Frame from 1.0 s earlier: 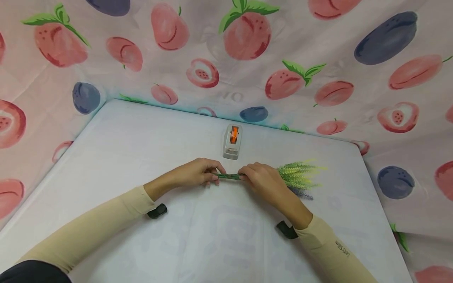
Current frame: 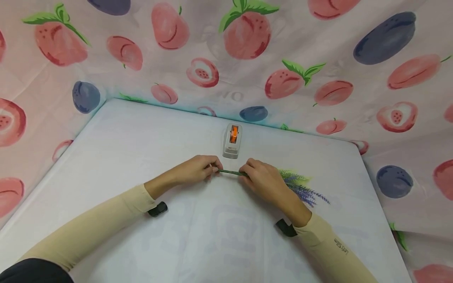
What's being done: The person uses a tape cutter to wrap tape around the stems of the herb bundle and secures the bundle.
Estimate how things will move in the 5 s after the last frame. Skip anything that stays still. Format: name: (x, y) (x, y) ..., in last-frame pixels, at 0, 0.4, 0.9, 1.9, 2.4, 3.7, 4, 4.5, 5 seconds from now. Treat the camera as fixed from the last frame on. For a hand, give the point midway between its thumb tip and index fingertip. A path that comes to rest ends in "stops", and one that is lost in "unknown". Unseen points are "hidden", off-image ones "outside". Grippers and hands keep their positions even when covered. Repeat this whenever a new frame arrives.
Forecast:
purple and green herb bundle: (286, 180) (286, 173) (284, 171) (285, 171) (284, 166) (286, 169) (285, 164) stops
left hand: (221, 171) (221, 172) (220, 171) (219, 168) (221, 165) (219, 159) (219, 157) stops
right hand: (242, 175) (243, 170) (242, 171) (243, 167) (242, 160) (243, 163) (244, 159) stops

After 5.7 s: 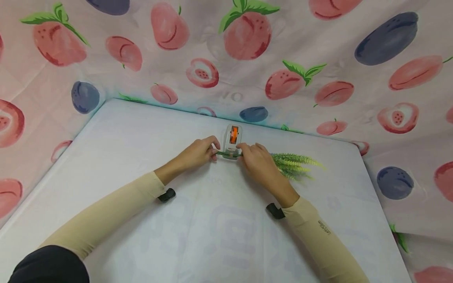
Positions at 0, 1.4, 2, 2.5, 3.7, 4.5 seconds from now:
left hand: (218, 150) (228, 150) stops

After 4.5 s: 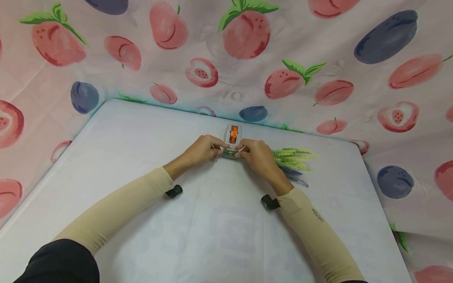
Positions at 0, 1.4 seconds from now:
right hand: (236, 153) (245, 161)

